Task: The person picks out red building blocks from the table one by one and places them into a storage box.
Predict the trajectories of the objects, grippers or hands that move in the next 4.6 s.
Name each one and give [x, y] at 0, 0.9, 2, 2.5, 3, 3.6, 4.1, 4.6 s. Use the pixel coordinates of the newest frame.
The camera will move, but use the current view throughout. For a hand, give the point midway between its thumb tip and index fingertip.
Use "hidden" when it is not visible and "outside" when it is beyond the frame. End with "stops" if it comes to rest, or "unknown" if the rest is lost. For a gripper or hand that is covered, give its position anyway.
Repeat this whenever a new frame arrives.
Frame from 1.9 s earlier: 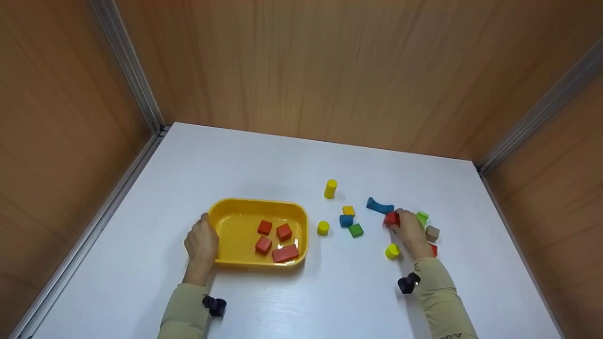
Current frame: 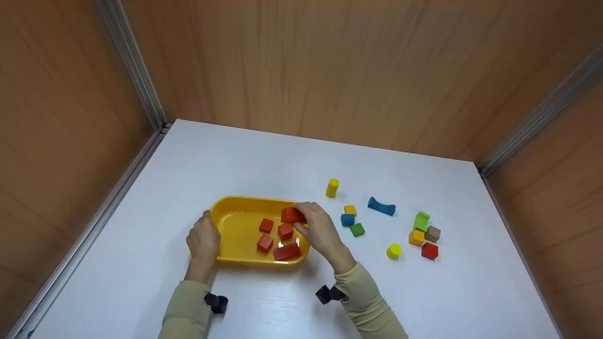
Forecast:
long red rectangular block: [293, 216] [248, 230] [241, 243] stops
right hand: [287, 216] [244, 229] [236, 241] [235, 243] [237, 240] [262, 226] [289, 224] [321, 229]

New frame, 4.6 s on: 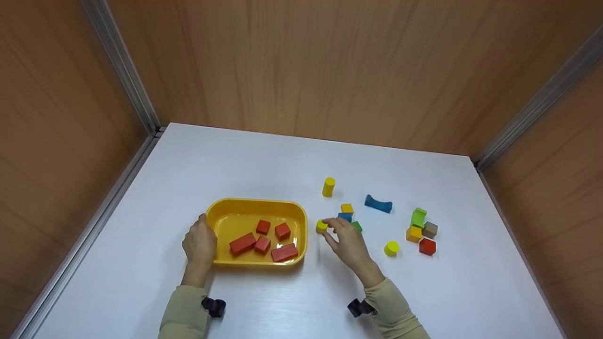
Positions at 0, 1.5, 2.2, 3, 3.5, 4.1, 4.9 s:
red cube block: [427, 247] [426, 245] [426, 245] [426, 244] [408, 235] [375, 224] [325, 214]
right hand: [317, 229] [417, 239] [421, 243] [421, 242] [402, 233] [369, 222] [317, 213]

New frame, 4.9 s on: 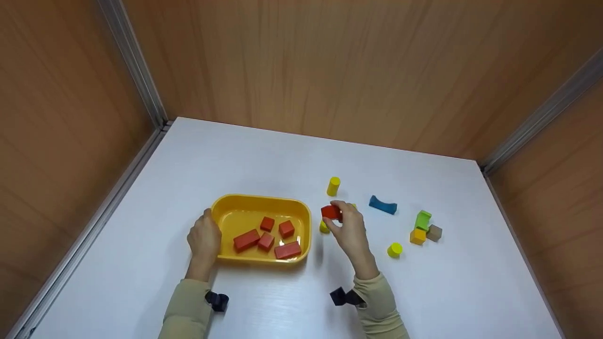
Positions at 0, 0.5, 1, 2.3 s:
red cube block: [331, 213] [298, 211] [270, 212] [245, 220]
right hand: [322, 212] [290, 211] [263, 212] [241, 220]

